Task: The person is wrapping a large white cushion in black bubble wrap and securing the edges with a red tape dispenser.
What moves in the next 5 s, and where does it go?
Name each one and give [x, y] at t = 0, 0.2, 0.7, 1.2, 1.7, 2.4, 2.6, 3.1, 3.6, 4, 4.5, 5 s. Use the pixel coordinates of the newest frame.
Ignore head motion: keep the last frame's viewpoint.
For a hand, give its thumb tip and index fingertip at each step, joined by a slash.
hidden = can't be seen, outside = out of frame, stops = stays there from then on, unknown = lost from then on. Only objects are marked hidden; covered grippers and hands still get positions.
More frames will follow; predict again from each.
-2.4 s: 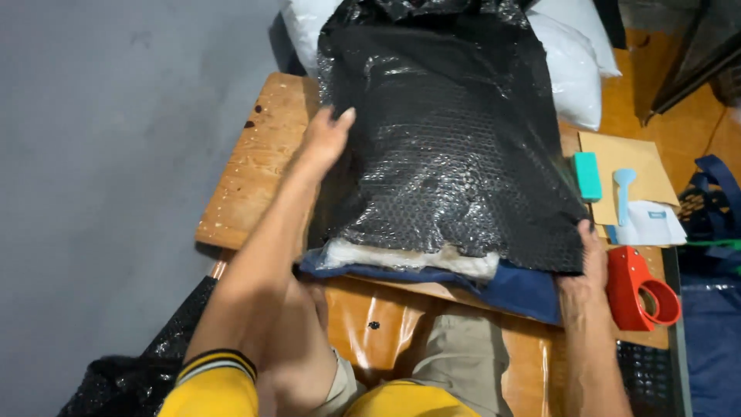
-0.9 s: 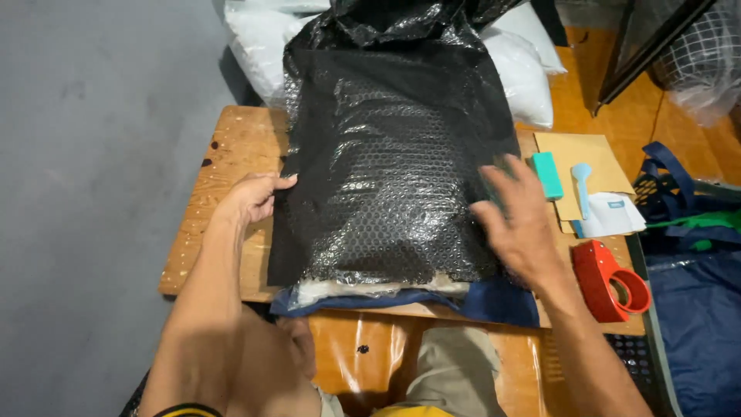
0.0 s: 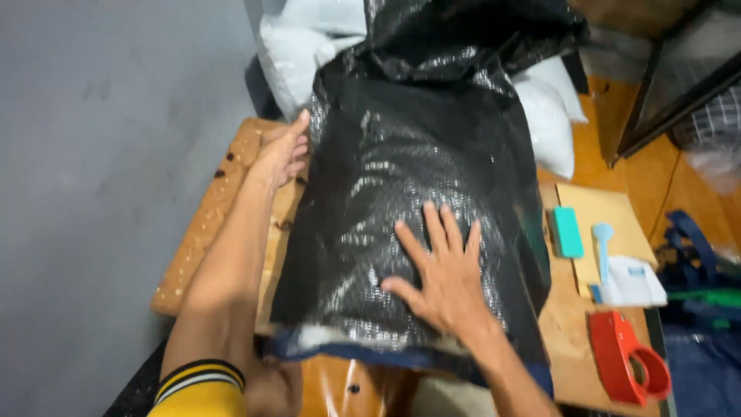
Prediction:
black bubble wrap sheet: [415, 180] [417, 174] [420, 179] [416, 187] [444, 181] [425, 183] [424, 188] [445, 196] stops
navy blue fabric bag: [457, 366] [457, 366] [457, 366] [457, 366] [457, 366] [457, 366] [457, 366] [457, 366] [457, 366] [516, 374] [507, 363] [504, 366]
left hand: [312, 112]/[296, 132] [329, 76]/[306, 97] [323, 87]/[318, 94] [313, 70]/[309, 80] [434, 176]/[437, 159] [455, 230]/[454, 180] [453, 231]/[451, 181] [477, 258]/[486, 210] [476, 273]/[487, 228] [473, 265]/[484, 220] stops
right hand: [380, 282]/[398, 224] [378, 282]/[395, 221] [362, 281]/[376, 216] [355, 280]/[371, 214] [366, 282]/[382, 230] [543, 303]/[545, 295] [568, 299]/[575, 293] [504, 333]/[539, 311] [448, 368]/[446, 356] [444, 359]/[444, 358] [419, 365]/[425, 375] [440, 350]/[436, 380]

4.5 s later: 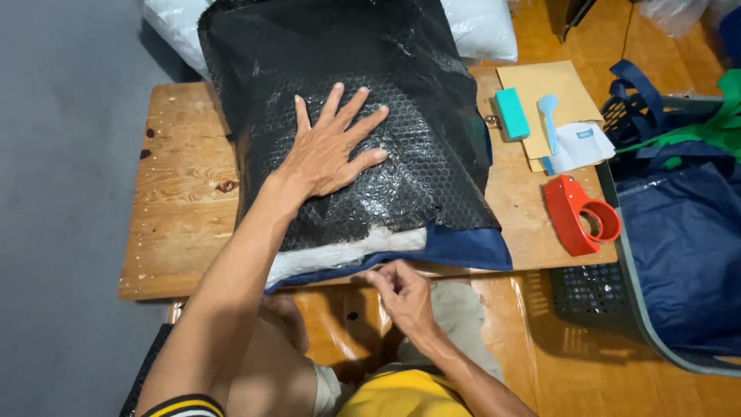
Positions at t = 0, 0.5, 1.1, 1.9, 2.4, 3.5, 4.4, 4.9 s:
black bubble wrap sheet: [350, 102] [350, 102] [350, 102] [355, 108] [353, 104] [347, 89] [353, 81] [345, 86]
left hand: [386, 156]/[388, 112] [384, 154]/[389, 110] [377, 133]/[380, 95] [214, 24]/[192, 39] [222, 32]/[210, 31] [362, 136]/[352, 85] [371, 156]/[365, 112] [367, 175]/[357, 127]
right hand: [372, 272]/[379, 280] [391, 255]/[393, 281] [388, 267]/[394, 291] [484, 41]/[489, 46] [464, 45]/[471, 44] [370, 150]/[372, 106] [362, 191]/[375, 141] [353, 151]/[354, 117]

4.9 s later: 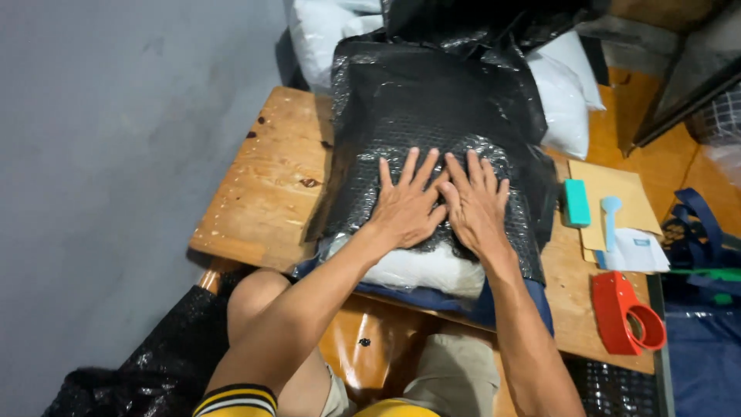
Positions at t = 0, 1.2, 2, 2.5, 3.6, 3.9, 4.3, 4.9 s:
red tape dispenser: [625, 314] [625, 314] [625, 314] [625, 314] [624, 302] [625, 302] [576, 374] [492, 347]
left hand: [448, 209]/[452, 168] [354, 146]/[351, 146] [313, 196]/[307, 184] [424, 215]/[430, 178] [453, 238]/[442, 199] [465, 236]/[448, 189] [493, 256]/[500, 237] [497, 293]/[482, 268]
right hand: [443, 186]/[450, 160] [421, 233]/[445, 189] [418, 232]/[442, 188] [419, 231]/[445, 189] [595, 307]/[627, 309] [597, 315]/[623, 324] [563, 402]/[571, 382] [479, 373]/[490, 367]

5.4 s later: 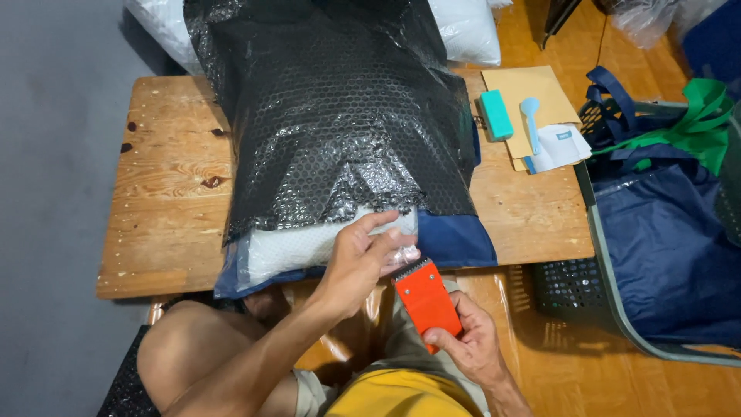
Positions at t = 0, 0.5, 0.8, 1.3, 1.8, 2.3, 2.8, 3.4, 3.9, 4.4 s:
red tape dispenser: [428, 303] [429, 312] [428, 308] [419, 296] [418, 305] [419, 305] [422, 302] [430, 297] [444, 323] [534, 262]
left hand: [399, 231]/[399, 212] [381, 219]/[391, 230] [411, 263]/[405, 237] [406, 245]/[401, 226] [401, 242]/[395, 219] [399, 237]/[394, 213] [365, 218]/[413, 249] [441, 304]/[435, 252] [436, 307]/[459, 285] [446, 335]/[432, 248]
right hand: [425, 333]/[435, 321] [427, 343]/[438, 331] [426, 337]/[436, 327] [401, 330]/[432, 317] [402, 337]/[423, 322] [400, 335]/[415, 319] [400, 333]/[420, 322] [402, 328]/[415, 316] [411, 345]/[426, 332] [498, 273]/[529, 272]

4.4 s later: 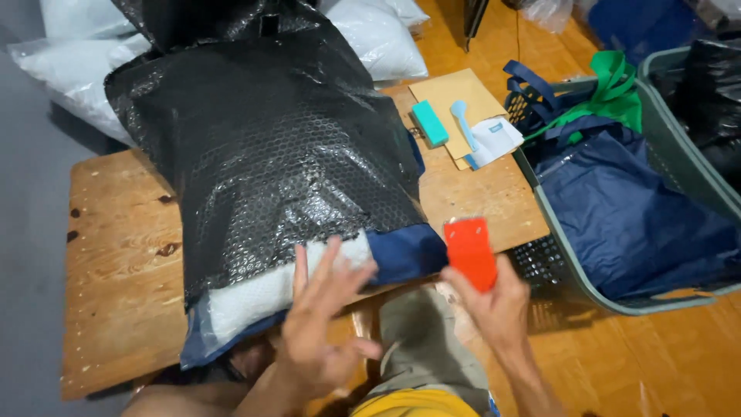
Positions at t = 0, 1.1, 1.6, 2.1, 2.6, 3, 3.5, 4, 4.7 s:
red tape dispenser: [470, 254] [495, 219] stops
small piece of clear tape: hidden [386, 262] [379, 284] [400, 310] [402, 297] [394, 297] [382, 296] [382, 301] [381, 293]
left hand: [380, 350]/[350, 269] [333, 337]/[353, 243] [351, 367]/[355, 251] [349, 376]/[344, 256] [361, 288]/[331, 231] [375, 299]/[368, 252] [372, 302]/[352, 234] [374, 301]/[348, 231] [375, 285]/[356, 241]
right hand: [446, 272]/[475, 263] [406, 265]/[393, 250] [383, 281]/[382, 270] [406, 312]/[398, 297] [413, 301]/[415, 281] [391, 303]/[389, 281] [387, 297]/[389, 295] [387, 308]/[389, 305] [391, 299]/[385, 289]

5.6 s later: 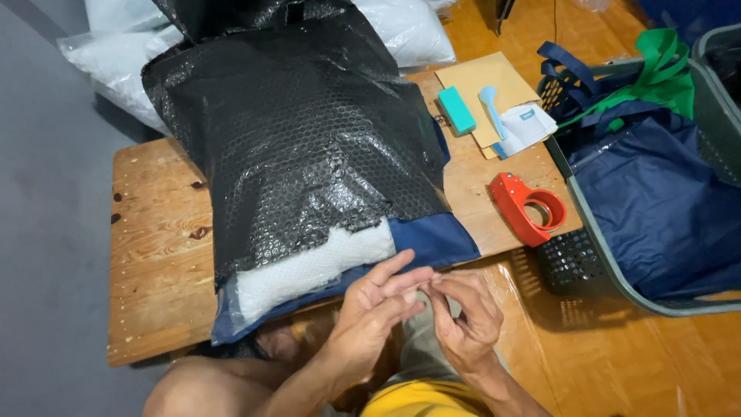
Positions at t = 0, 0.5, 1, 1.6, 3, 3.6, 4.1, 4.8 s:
red tape dispenser: [524, 208] [524, 208] [524, 208] [524, 208] [523, 200] [447, 313] [419, 320] [415, 314]
left hand: [413, 294]/[411, 255] [415, 301]/[412, 274] [411, 289]/[417, 283] [426, 310]/[427, 286] [432, 302]/[416, 306] [375, 257]/[399, 240] [390, 266]/[390, 253] [391, 264]/[377, 247]
right hand: [427, 286]/[432, 285] [418, 308]/[420, 304] [415, 299]/[417, 289] [488, 278]/[476, 293] [508, 216]/[524, 229] [459, 325]/[448, 309] [429, 336]/[422, 323] [404, 352]/[427, 336]

